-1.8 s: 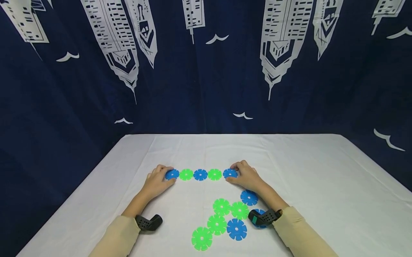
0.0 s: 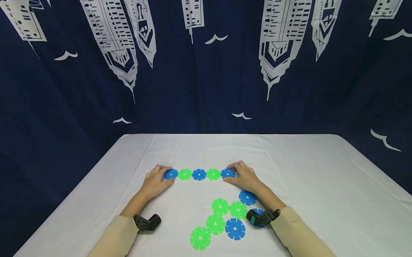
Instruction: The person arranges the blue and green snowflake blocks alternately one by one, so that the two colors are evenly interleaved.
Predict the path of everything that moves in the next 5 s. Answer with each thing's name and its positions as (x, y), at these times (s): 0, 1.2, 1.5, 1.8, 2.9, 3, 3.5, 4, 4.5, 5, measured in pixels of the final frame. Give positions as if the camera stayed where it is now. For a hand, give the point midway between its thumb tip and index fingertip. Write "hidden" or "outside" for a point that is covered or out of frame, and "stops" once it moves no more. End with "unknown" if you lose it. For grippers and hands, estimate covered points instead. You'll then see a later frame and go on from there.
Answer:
right hand: (230, 173) (218, 178) (220, 192) (223, 197) (222, 201) (222, 202) (222, 206) stops

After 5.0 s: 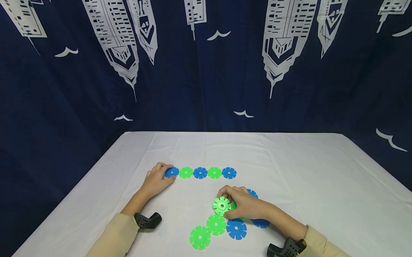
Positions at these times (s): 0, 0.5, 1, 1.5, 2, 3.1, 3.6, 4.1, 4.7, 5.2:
green snowflake block: (222, 206) (221, 205) (224, 201) (232, 180) (243, 168) (246, 173) stops
right hand: (225, 208) (224, 205) (226, 199) (236, 178) (247, 166) (250, 172) (250, 173) (250, 173) (251, 169) (255, 165)

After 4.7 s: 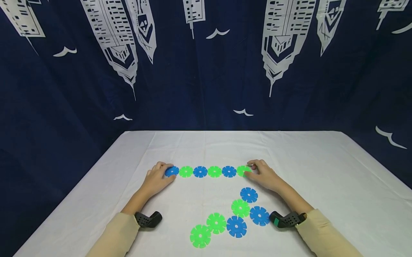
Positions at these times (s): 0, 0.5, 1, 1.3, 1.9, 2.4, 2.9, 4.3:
blue snowflake block: (249, 195) (249, 195) (249, 195) (249, 195) (249, 195) (250, 194) (250, 194) (262, 167)
right hand: (251, 168) (254, 163) (251, 180) (252, 188) (250, 193) (251, 196) (251, 194) (264, 165)

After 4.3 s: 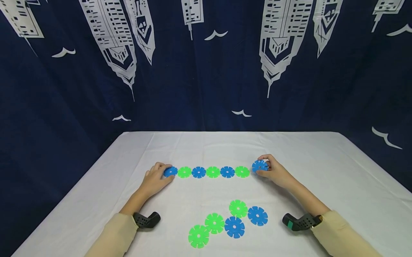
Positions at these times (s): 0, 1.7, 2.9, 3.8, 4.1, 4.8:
right hand: (262, 165) (259, 171) (246, 190) (242, 209) (242, 206) (243, 198)

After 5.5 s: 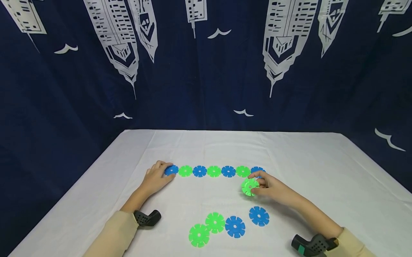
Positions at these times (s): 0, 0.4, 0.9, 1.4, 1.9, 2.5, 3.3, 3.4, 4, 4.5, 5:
green snowflake block: (250, 187) (264, 175) (276, 170) stops
right hand: (255, 184) (268, 172) (280, 168) (279, 170) (279, 171) (278, 171) (280, 165) (281, 162) (253, 182) (242, 221) (239, 229)

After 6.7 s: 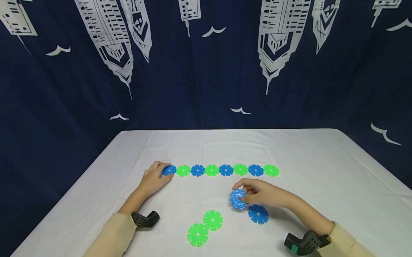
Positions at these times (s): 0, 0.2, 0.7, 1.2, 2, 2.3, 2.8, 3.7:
blue snowflake block: (239, 199) (245, 188) (267, 168) (285, 166) (287, 169) (286, 170) (286, 170) hidden
right hand: (241, 196) (249, 184) (271, 165) (290, 161) (292, 166) (292, 167) (291, 167) (277, 162)

